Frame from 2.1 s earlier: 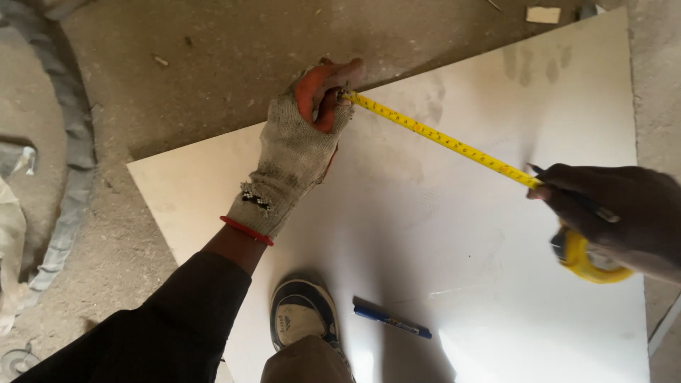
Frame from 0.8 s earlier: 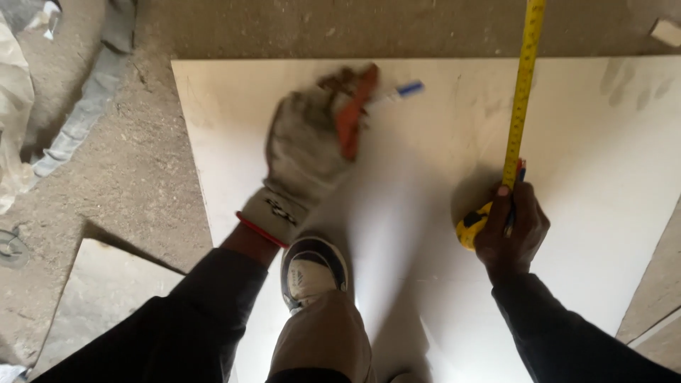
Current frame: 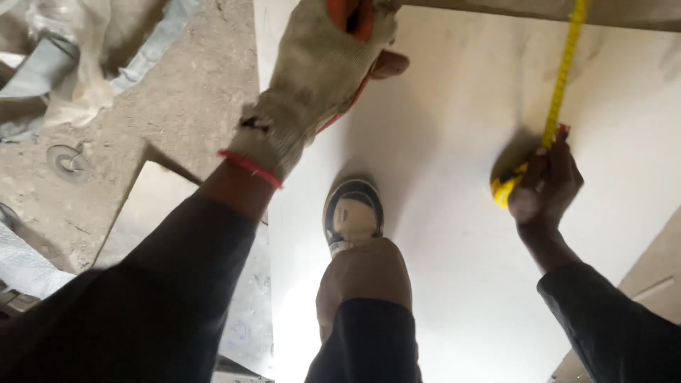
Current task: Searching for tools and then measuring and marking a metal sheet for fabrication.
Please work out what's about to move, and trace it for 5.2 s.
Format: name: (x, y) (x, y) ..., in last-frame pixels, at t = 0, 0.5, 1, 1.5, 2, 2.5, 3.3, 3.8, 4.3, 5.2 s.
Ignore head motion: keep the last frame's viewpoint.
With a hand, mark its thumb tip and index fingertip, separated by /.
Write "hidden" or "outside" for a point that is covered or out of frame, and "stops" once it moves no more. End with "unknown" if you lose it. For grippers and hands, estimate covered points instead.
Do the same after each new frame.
yellow tape measure with red strap: (510, 186) (460, 316) outside outside outside outside outside outside stops
blue marker pen: (288, 134) outside outside outside outside outside stops
left hand: (396, 9)/(395, 2) outside outside outside outside outside outside outside outside outside
right hand: (547, 150)/(541, 144) (427, 356)/(418, 352) outside outside outside outside outside outside outside outside

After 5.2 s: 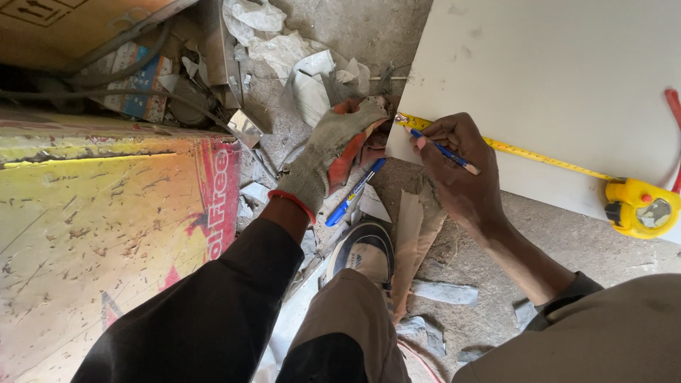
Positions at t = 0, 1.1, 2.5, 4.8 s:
yellow tape measure with red strap: (643, 209) (643, 209) (643, 209) (615, 179)
blue pencil: (443, 150) (446, 152) (595, 151) hidden
left hand: (385, 120)/(391, 108) (393, 109)/(387, 109) (385, 104)/(382, 103) (388, 117)/(399, 120)
right hand: (422, 138)/(424, 131) (425, 139)/(420, 135) (553, 152)/(560, 143) unknown

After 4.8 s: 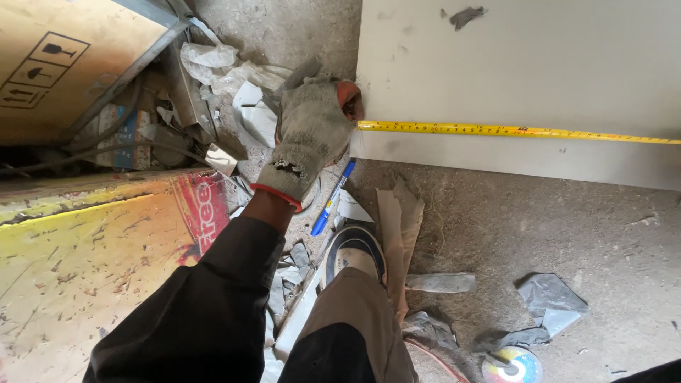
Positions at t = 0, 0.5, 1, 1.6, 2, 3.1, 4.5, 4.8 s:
yellow tape measure with red strap: (553, 133) (563, 139) (616, 136) outside outside outside outside outside
blue pencil: hidden hidden (678, 136) (634, 136) (630, 137) (639, 134) outside outside
left hand: (340, 119)/(351, 119) (353, 116)/(357, 115) (354, 107)/(350, 116) (344, 118)/(359, 121) (344, 120)/(359, 121) (569, 138)/(582, 110) (603, 142)/(621, 124) (602, 143)/(622, 126)

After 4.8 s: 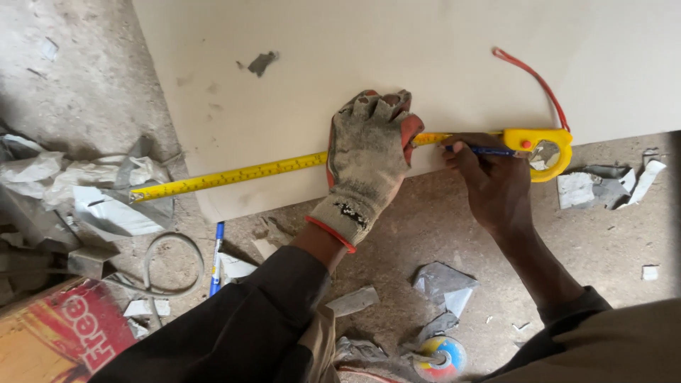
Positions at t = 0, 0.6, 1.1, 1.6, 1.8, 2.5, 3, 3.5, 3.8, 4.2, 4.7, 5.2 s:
yellow tape measure with red strap: (538, 153) (543, 150) (530, 148) hidden hidden outside outside outside outside outside outside outside
blue pencil: (485, 151) (493, 133) (531, 152) hidden hidden outside outside outside outside outside outside outside
left hand: (411, 146)/(417, 129) (411, 147)/(421, 129) (409, 145)/(419, 127) (256, 106)/(311, 103) unknown
right hand: (456, 142)/(447, 143) (464, 150)/(463, 158) (498, 164)/(534, 122) unknown

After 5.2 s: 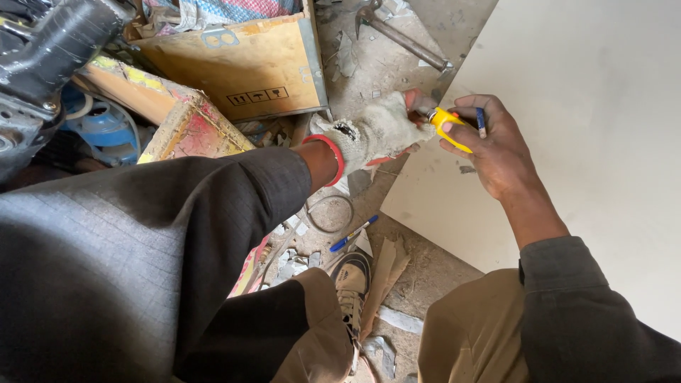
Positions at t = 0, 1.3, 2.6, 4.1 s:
yellow tape measure with red strap: (452, 130) (492, 201) (500, 276) (498, 194)
blue pencil: (481, 122) (498, 162) (530, 259) (528, 180)
left hand: (423, 108)/(416, 116) (316, 31)/(322, 19) (511, 212)/(501, 216) (486, 171)/(491, 173)
right hand: (445, 125)/(460, 101) (466, 168)/(461, 168) (507, 237)/(497, 237) (503, 164)/(493, 168)

